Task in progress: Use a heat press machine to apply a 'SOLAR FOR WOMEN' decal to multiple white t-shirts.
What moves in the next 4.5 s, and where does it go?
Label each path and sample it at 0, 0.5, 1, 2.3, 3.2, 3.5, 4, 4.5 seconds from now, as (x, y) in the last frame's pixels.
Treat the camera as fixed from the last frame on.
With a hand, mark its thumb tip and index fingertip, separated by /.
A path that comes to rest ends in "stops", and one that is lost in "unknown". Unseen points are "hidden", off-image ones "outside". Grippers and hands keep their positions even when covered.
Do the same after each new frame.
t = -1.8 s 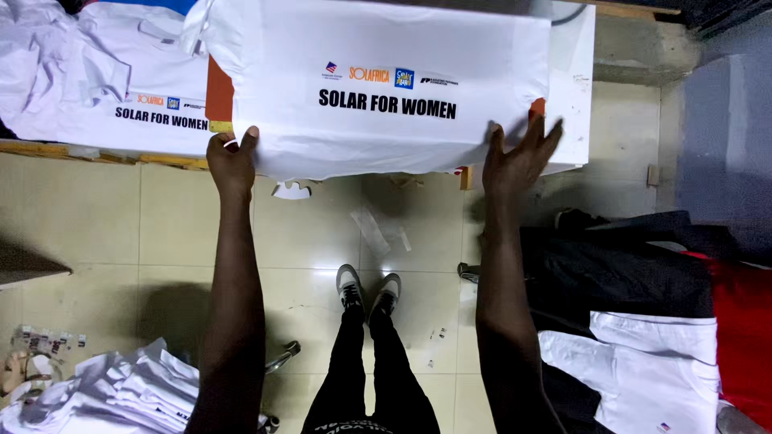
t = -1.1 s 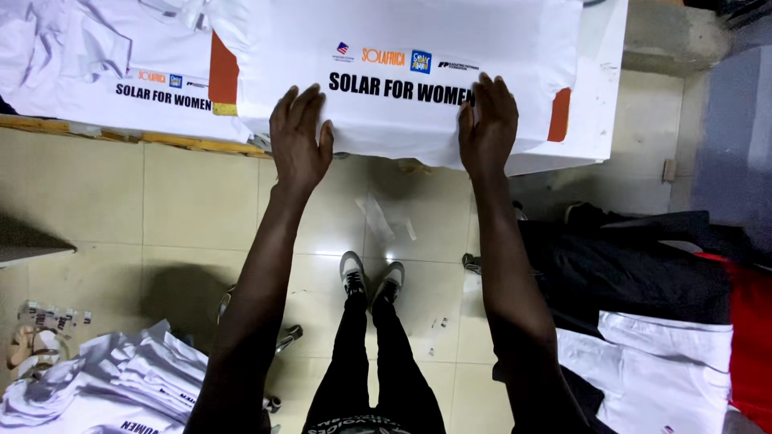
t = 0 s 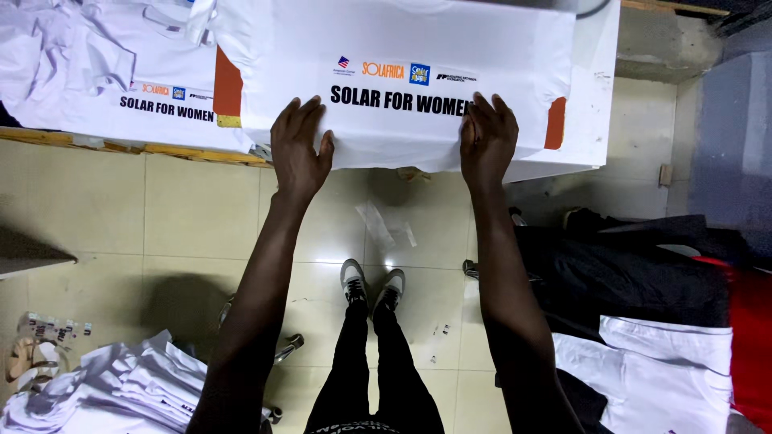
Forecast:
white t-shirt with SOLAR FOR WOMEN decal: (399, 92) (399, 92) (399, 92) (400, 96) (401, 127) (399, 139) (398, 164) (396, 179)
left hand: (328, 130)/(323, 108) (328, 130)/(322, 107) (330, 131)/(324, 109) (277, 138)/(241, 116) (297, 223)/(299, 230) (290, 253)/(289, 260) (264, 269)/(268, 275) (248, 277)/(255, 279)
right hand: (469, 117)/(469, 109) (467, 115)/(471, 107) (469, 116)/(476, 107) (509, 136)/(515, 129) (467, 214)/(477, 218) (476, 236)/(479, 241) (502, 264)/(493, 282) (515, 261)/(510, 285)

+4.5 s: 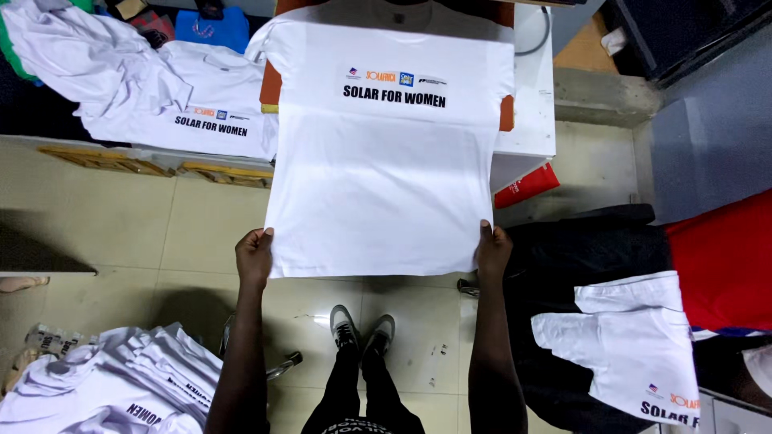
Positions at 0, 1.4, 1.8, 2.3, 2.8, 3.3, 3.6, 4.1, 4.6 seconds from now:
white t-shirt with SOLAR FOR WOMEN decal: (388, 137) (387, 135) (387, 131) (391, 88) (390, 76) stops
black heat press lid with lever handle: hidden hidden hidden outside outside outside outside outside (391, 27)
left hand: (269, 230)/(273, 234) (267, 230)/(268, 233) (270, 225)/(270, 226) (329, 167)/(325, 159) outside outside outside outside outside
right hand: (486, 219)/(484, 241) (486, 229)/(483, 240) (481, 220)/(478, 233) (447, 165)/(449, 161) outside outside outside outside (388, 53)/(395, 47)

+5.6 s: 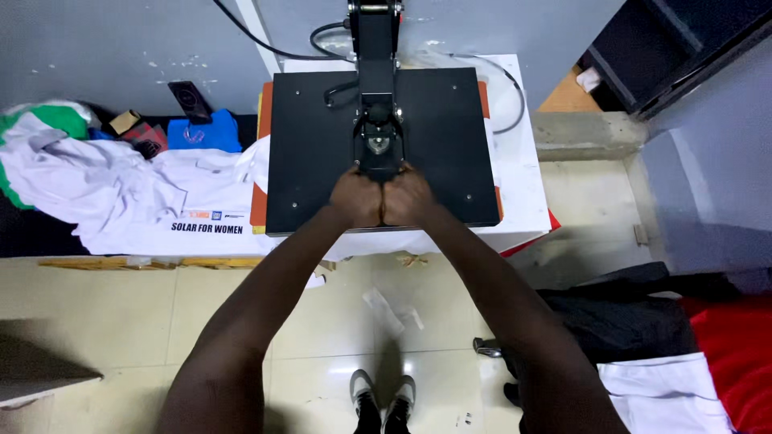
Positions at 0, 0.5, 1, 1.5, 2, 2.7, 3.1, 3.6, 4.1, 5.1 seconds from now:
left hand: (383, 201)/(374, 205) (378, 207)/(370, 201) (378, 207)/(371, 207) (379, 205)/(369, 204) (381, 206)/(371, 206) (380, 200)/(370, 203) (381, 208)/(371, 205) (383, 207)/(372, 206) (381, 198)/(377, 156) (391, 96)/(381, 120)
right hand: (373, 205)/(386, 208) (379, 205)/(385, 196) (381, 207)/(387, 204) (386, 208)/(390, 205) (384, 205)/(390, 203) (385, 206)/(391, 201) (384, 210)/(389, 206) (385, 206)/(390, 204) (380, 211)/(383, 195) (366, 70)/(381, 91)

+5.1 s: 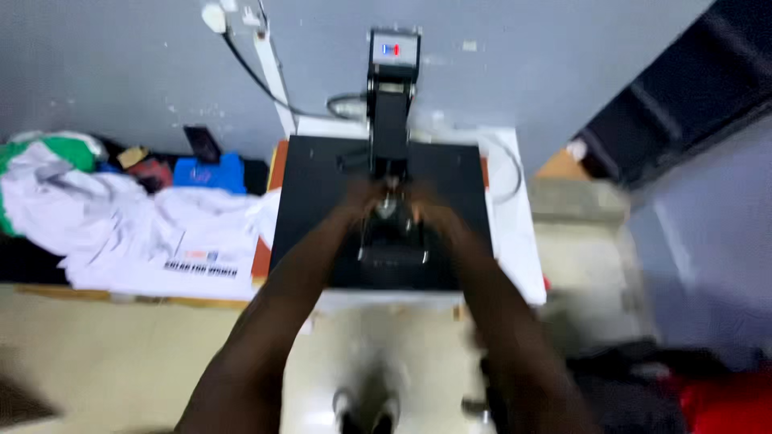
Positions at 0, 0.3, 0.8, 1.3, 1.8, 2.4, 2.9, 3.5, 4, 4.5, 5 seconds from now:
white t-shirt with SOLAR FOR WOMEN decal: (386, 298) (386, 298) (386, 298) (386, 298) (386, 298) (386, 298) (386, 298) (385, 268) (383, 276) (385, 289) (383, 274)
black heat press lid with lever handle: (386, 215) (381, 217) (394, 198) (395, 179) (393, 167) (434, 223) stops
left hand: (400, 170)/(388, 188) (386, 178)/(378, 190) (419, 0)/(422, 1) outside outside (402, 230)/(405, 193) (336, 294)/(336, 279) (300, 287)/(258, 286) (324, 355)/(321, 355) (352, 324)/(335, 317) (356, 305)/(341, 301)
right hand: (380, 152)/(390, 166) (387, 190)/(403, 197) (417, 48)/(431, 28) outside outside (411, 220)/(403, 187) (416, 293)/(408, 283) (458, 293)/(496, 288) (414, 339)/(423, 336) (460, 274)/(466, 273) (434, 282)/(433, 273)

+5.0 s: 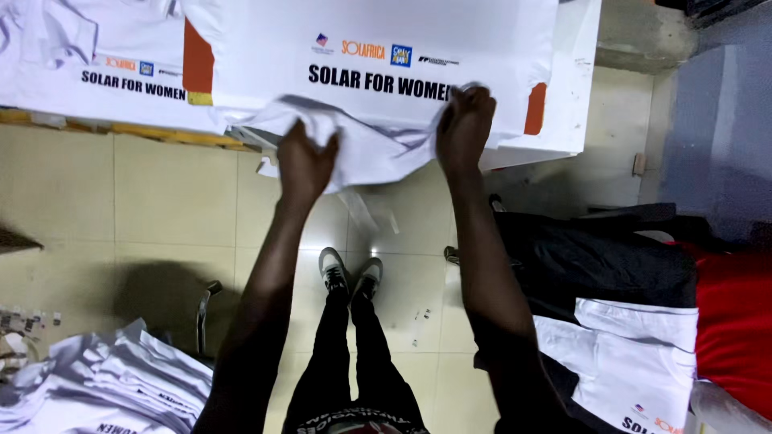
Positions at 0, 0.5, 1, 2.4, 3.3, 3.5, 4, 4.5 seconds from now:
white t-shirt with SOLAR FOR WOMEN decal: (376, 84) (382, 77) (383, 75) (379, 75) (374, 72) (374, 68) (375, 71) (366, 68)
left hand: (337, 137)/(316, 131) (294, 136)/(278, 117) (292, 132)/(278, 116) (293, 129)/(283, 119) (283, 130)/(269, 122) (278, 126)/(261, 121) (269, 124)/(257, 119) (258, 106)/(237, 127)
right hand: (447, 111)/(447, 99) (448, 129)/(440, 110) (447, 99)/(455, 106) (433, 109)/(424, 94) (403, 105)/(402, 94) (402, 98)/(403, 90) (402, 98)/(403, 88) (388, 87)/(365, 63)

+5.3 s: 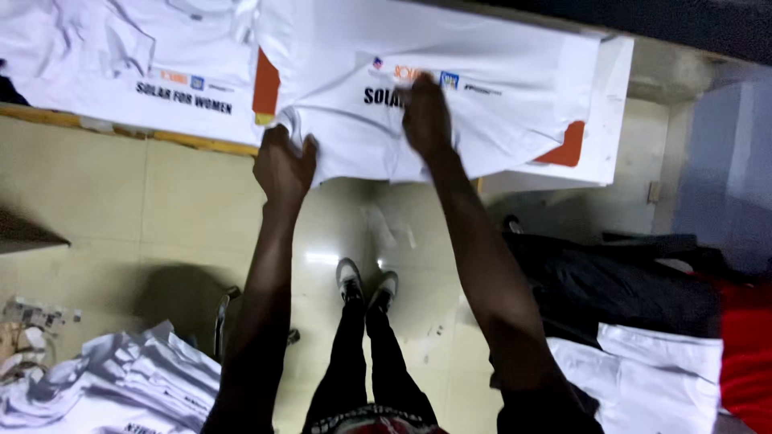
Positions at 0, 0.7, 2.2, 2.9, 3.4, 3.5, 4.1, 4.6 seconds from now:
left hand: (310, 137)/(289, 137) (318, 142)/(302, 139) (317, 142)/(308, 145) (312, 143)/(300, 146) stops
right hand: (416, 110)/(394, 90) (376, 102)/(356, 93) (407, 99)/(399, 77) (424, 115)/(412, 88) (431, 96)/(438, 91) (447, 116)/(440, 100) (439, 81)/(444, 83) (456, 127)/(453, 103)

